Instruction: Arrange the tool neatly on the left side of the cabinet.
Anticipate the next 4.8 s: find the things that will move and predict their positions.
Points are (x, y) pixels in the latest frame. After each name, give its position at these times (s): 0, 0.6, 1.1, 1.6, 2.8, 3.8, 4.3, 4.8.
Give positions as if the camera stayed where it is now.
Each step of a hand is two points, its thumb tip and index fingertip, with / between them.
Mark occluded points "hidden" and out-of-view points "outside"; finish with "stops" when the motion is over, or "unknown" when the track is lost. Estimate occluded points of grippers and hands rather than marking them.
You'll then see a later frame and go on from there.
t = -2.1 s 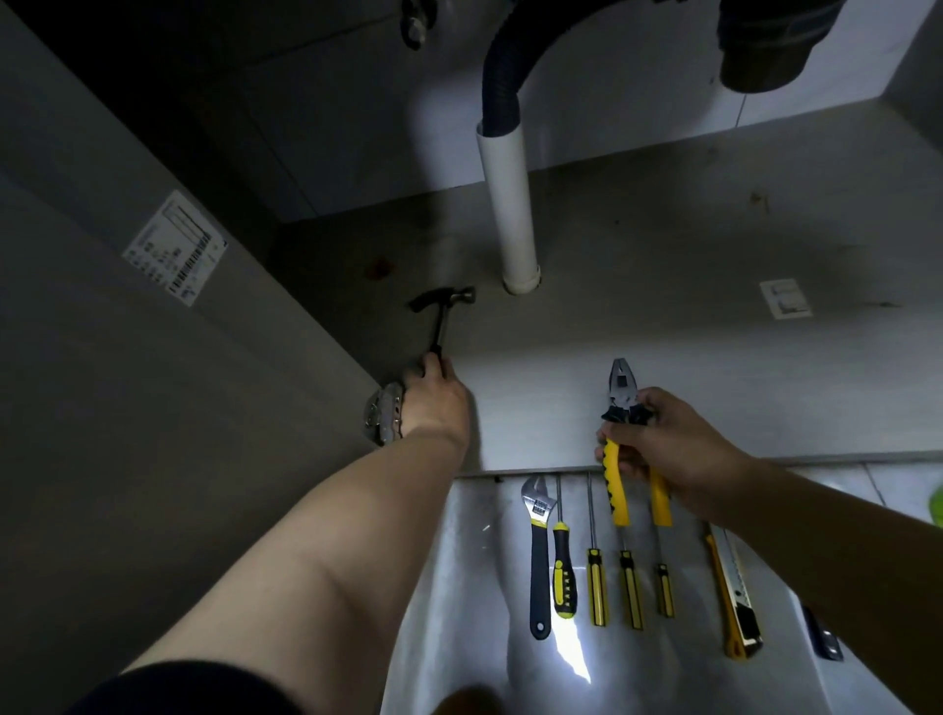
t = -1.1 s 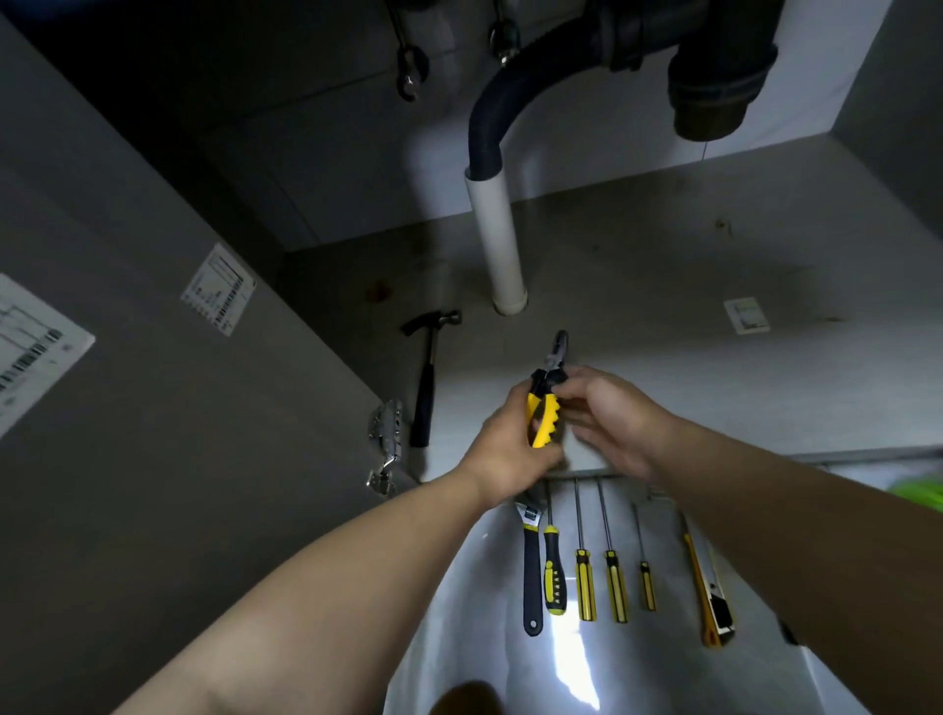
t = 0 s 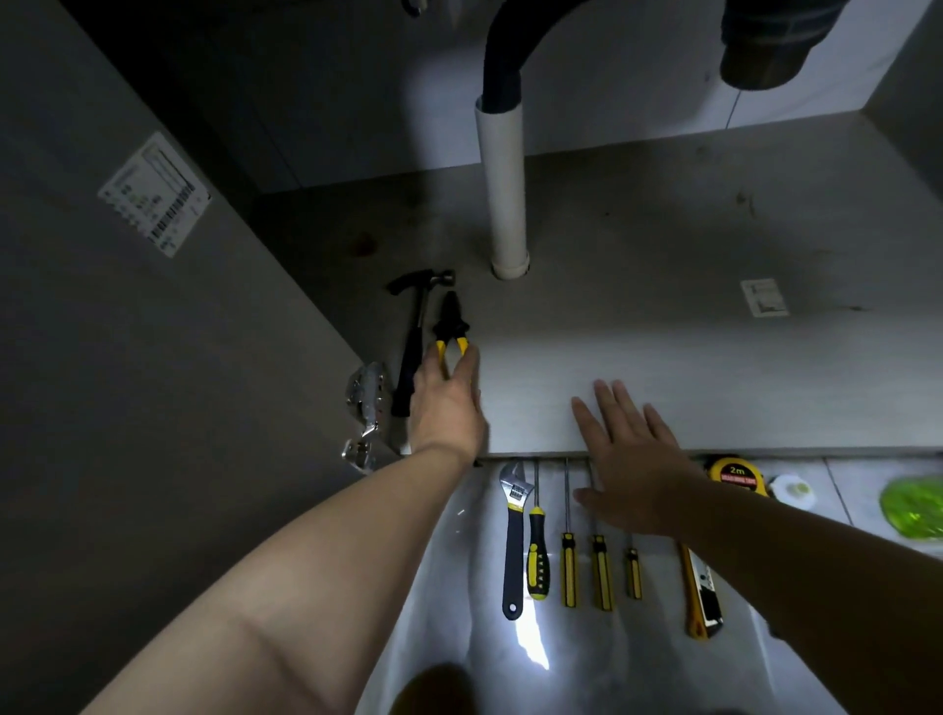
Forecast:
adjustable wrench: (514, 540) (514, 540) (511, 529) (512, 599) (494, 352) (485, 342) stops
thick black and yellow screwdriver: (538, 535) (538, 535) (539, 522) (572, 588) (600, 373) (562, 370) (511, 352) (511, 354)
left hand: (467, 392)/(472, 346) (503, 524)/(501, 514) (507, 564)/(497, 551) (517, 623)/(514, 610) (489, 407)/(504, 388) (461, 448)/(478, 416) (470, 433)/(478, 418) (469, 431)/(478, 420)
right hand: (569, 483)/(579, 389) (603, 508)/(585, 479) (529, 559)/(550, 545) (569, 629)/(603, 637) (588, 401)/(612, 407) (563, 391)/(579, 402) (512, 364)/(531, 371) (517, 373)/(535, 378)

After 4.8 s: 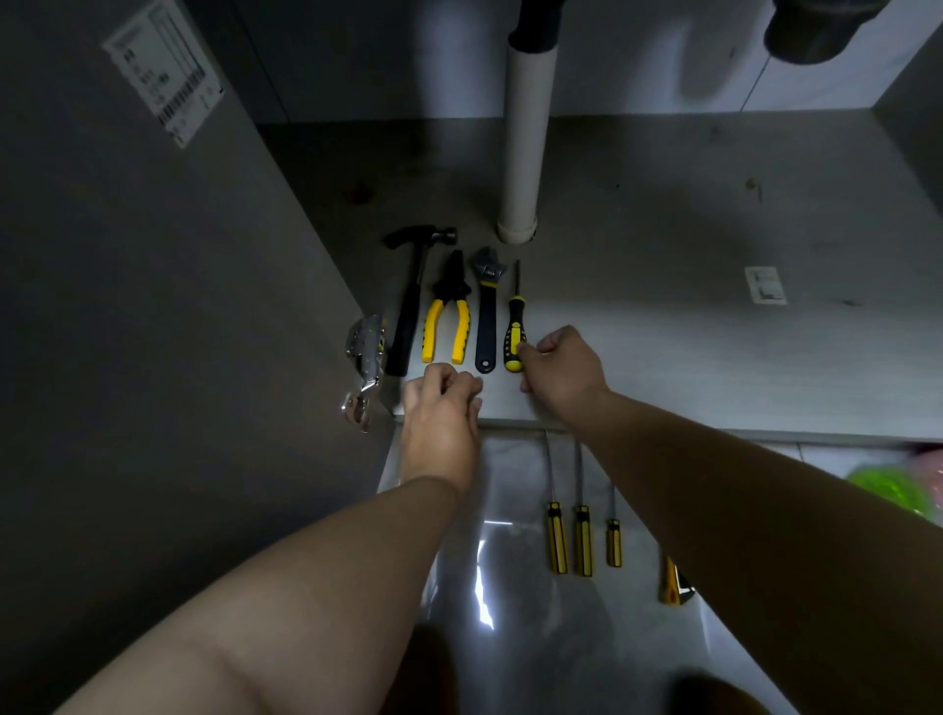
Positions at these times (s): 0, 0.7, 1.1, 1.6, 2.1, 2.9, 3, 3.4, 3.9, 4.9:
long yellow-striped screwdriver: (554, 507) (561, 511) (549, 541) (617, 424) (601, 323) (575, 314) (570, 313) (560, 311) (551, 312) (545, 313)
long yellow-striped screwdriver: (582, 510) (588, 512) (578, 540) (672, 435) (662, 341) (651, 351) (650, 351) (646, 349) (642, 351) (574, 318)
left hand: (468, 395)/(477, 385) (564, 542)/(538, 523) (534, 578)/(522, 571) (594, 475)/(581, 459) (583, 349)/(568, 332) (552, 357)/(565, 337) (548, 358)/(561, 335) (537, 359)/(553, 332) (532, 360)/(560, 327) (505, 455)/(517, 387)
right hand: (521, 340)/(537, 347) (592, 570)/(596, 550) (571, 590)/(589, 589) (652, 483)/(679, 492) (632, 375)/(654, 389) (635, 385)/(651, 395) (635, 385)/(651, 394) (635, 385)/(652, 392) (633, 387)/(650, 393) (572, 342)/(590, 347)

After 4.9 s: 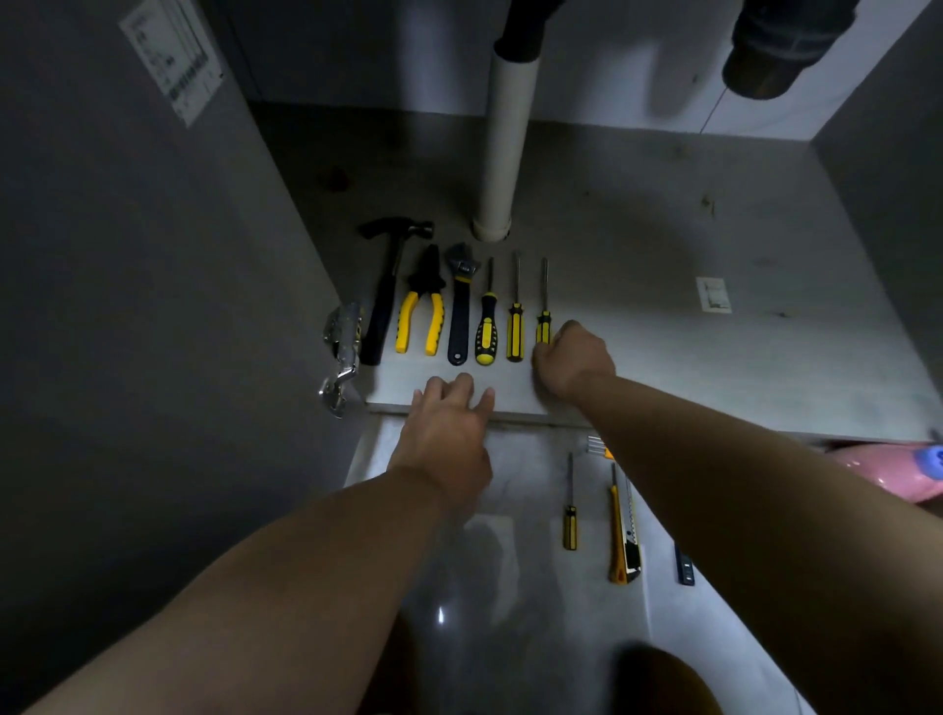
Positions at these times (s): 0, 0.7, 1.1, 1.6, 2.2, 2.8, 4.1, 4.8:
small yellow-striped screwdriver: (570, 509) (570, 509) (570, 509) (565, 555) (561, 564) (557, 572) (580, 332) (576, 325)
yellow and black utility knife: (623, 528) (623, 528) (622, 513) (607, 525) (675, 352) (659, 365) (658, 360) (654, 357)
left hand: (474, 443)/(487, 379) (476, 476)/(489, 404) (544, 562)/(578, 509) (562, 559)/(570, 535) (602, 477)/(604, 480) (531, 551)/(563, 528) (593, 346)/(579, 341) (576, 357)/(572, 345)
right hand: (541, 339)/(557, 344) (613, 472)/(624, 495) (612, 556)/(633, 533) (623, 559)/(620, 535) (677, 383)/(685, 373) (663, 381)/(674, 389) stops

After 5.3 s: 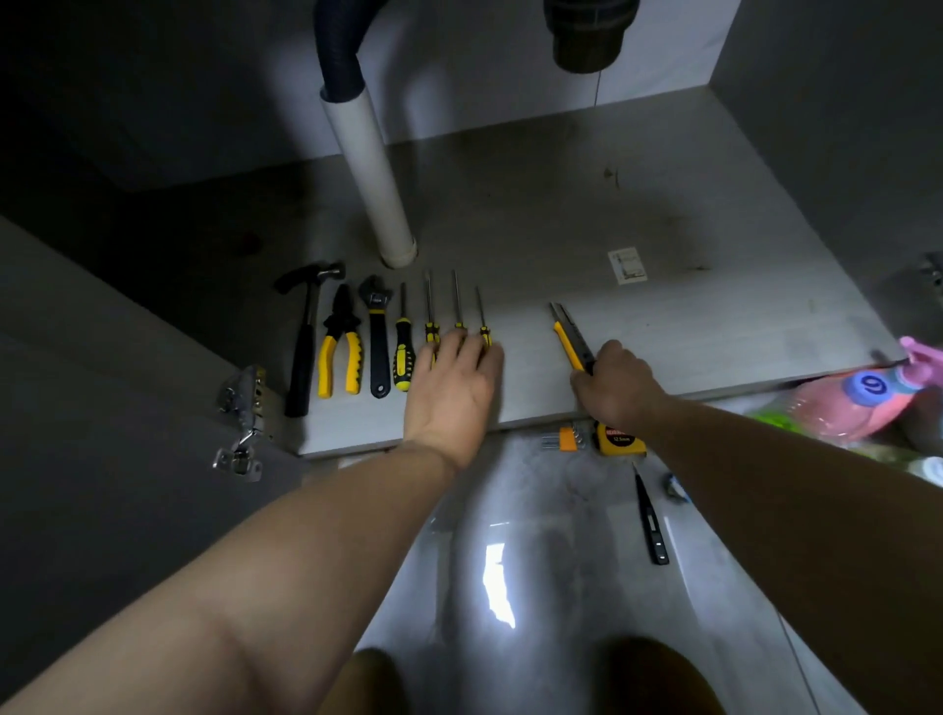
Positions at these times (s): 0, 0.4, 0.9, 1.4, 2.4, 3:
yellow and black utility knife: (575, 345) (543, 335) (512, 315) stops
hex key set in orange holder: (564, 439) (564, 439) (564, 439) (564, 439) (566, 436) (530, 561)
yellow tape measure: (620, 439) (620, 439) (620, 439) (620, 439) (600, 454) (574, 466)
left hand: (461, 391)/(489, 353) (461, 461)/(467, 393) (469, 463)/(467, 392) (472, 469)/(467, 395) (539, 490)/(571, 429) (525, 559)/(529, 555)
right hand: (575, 370)/(600, 366) (542, 356)/(569, 349) (507, 343)/(534, 331) (522, 329)/(544, 331) (615, 465)/(602, 430) (582, 481)/(556, 449)

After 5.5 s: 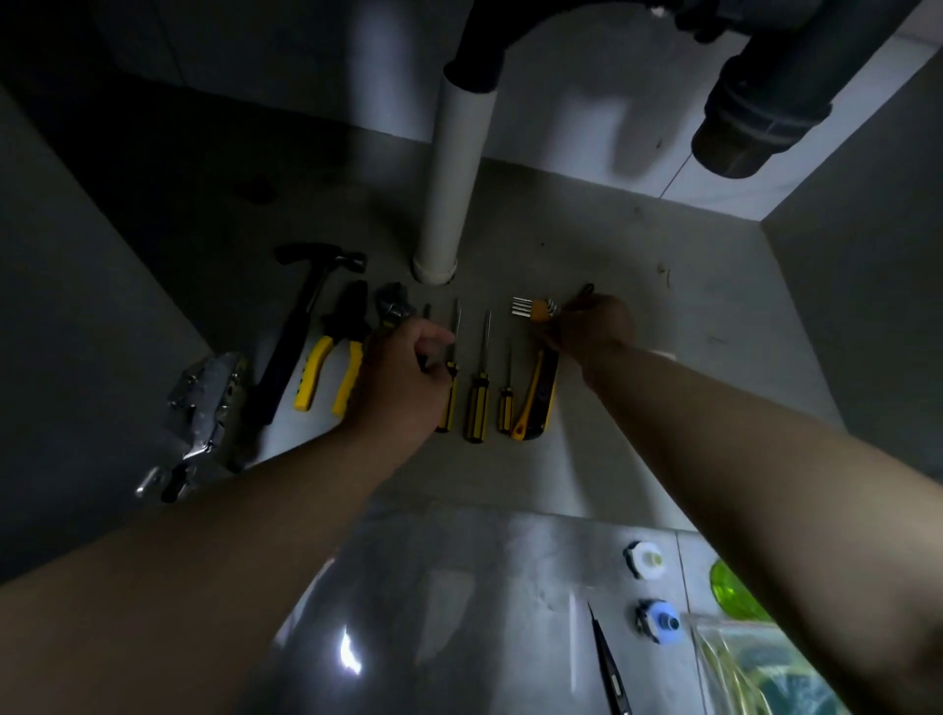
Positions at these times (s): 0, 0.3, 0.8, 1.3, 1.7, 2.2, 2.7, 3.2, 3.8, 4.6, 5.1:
black voltage tester pen: (609, 666) (609, 666) (609, 666) (609, 666) (609, 666) (609, 666) (609, 666) (587, 669) (567, 604) (600, 427) (590, 398)
blue tap adapter: (659, 622) (659, 622) (659, 622) (659, 622) (659, 622) (659, 622) (659, 622) (659, 622) (665, 624) (682, 569) (649, 393)
left hand: (436, 360)/(452, 332) (444, 365)/(469, 348) (443, 452)/(469, 441) (490, 471)/(518, 400) (493, 471)/(515, 401) (498, 475)/(518, 399) (566, 555)/(586, 525) (568, 683)/(555, 679) (589, 612)/(588, 633) (622, 460)/(621, 410) (591, 451)/(599, 436)
right hand: (546, 324)/(559, 319) (541, 372)/(550, 346) (514, 425)/(531, 382) (523, 439)/(541, 380) (523, 442)/(540, 384) (525, 444)/(543, 382) (652, 610)/(668, 628) outside (674, 654)/(684, 623) (708, 584)/(703, 577) (667, 386)/(665, 385)

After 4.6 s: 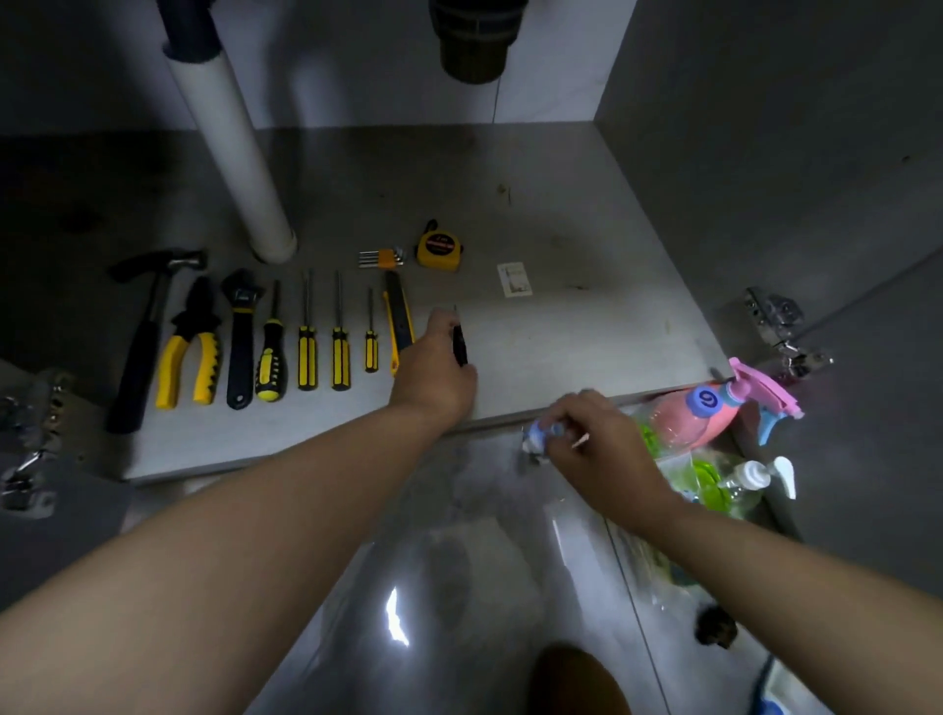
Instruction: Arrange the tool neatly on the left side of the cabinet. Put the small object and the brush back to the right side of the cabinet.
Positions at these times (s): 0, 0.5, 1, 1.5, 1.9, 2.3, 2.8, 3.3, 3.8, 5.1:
black voltage tester pen: (458, 343) (445, 321) (439, 316) (438, 330) stops
blue tap adapter: (541, 438) (493, 301) (481, 289) stops
white tap adapter: (543, 447) (543, 447) (543, 447) (538, 447) (513, 458) (483, 330) stops
black plastic hose fitting: (716, 627) (716, 627) (716, 627) (716, 627) (716, 627) (716, 627) (716, 627) (716, 627) (716, 627) (647, 549)
left hand: (468, 364)/(460, 322) (444, 365)/(452, 350) (428, 353)/(437, 325) (438, 402)/(448, 388) (421, 431)/(464, 369) (406, 442)/(460, 380) (427, 464)/(451, 438) (880, 634)/(862, 592) (772, 646)/(778, 647) (665, 580)/(670, 550)
right hand: (551, 440)/(545, 436) (498, 289)/(499, 289) (515, 322)/(507, 321) (552, 451)/(547, 433) (516, 462)/(518, 448) (493, 326)/(485, 319) (533, 350)/(521, 319) outside/(897, 627) (788, 714)/(777, 666) (737, 610)/(746, 541)

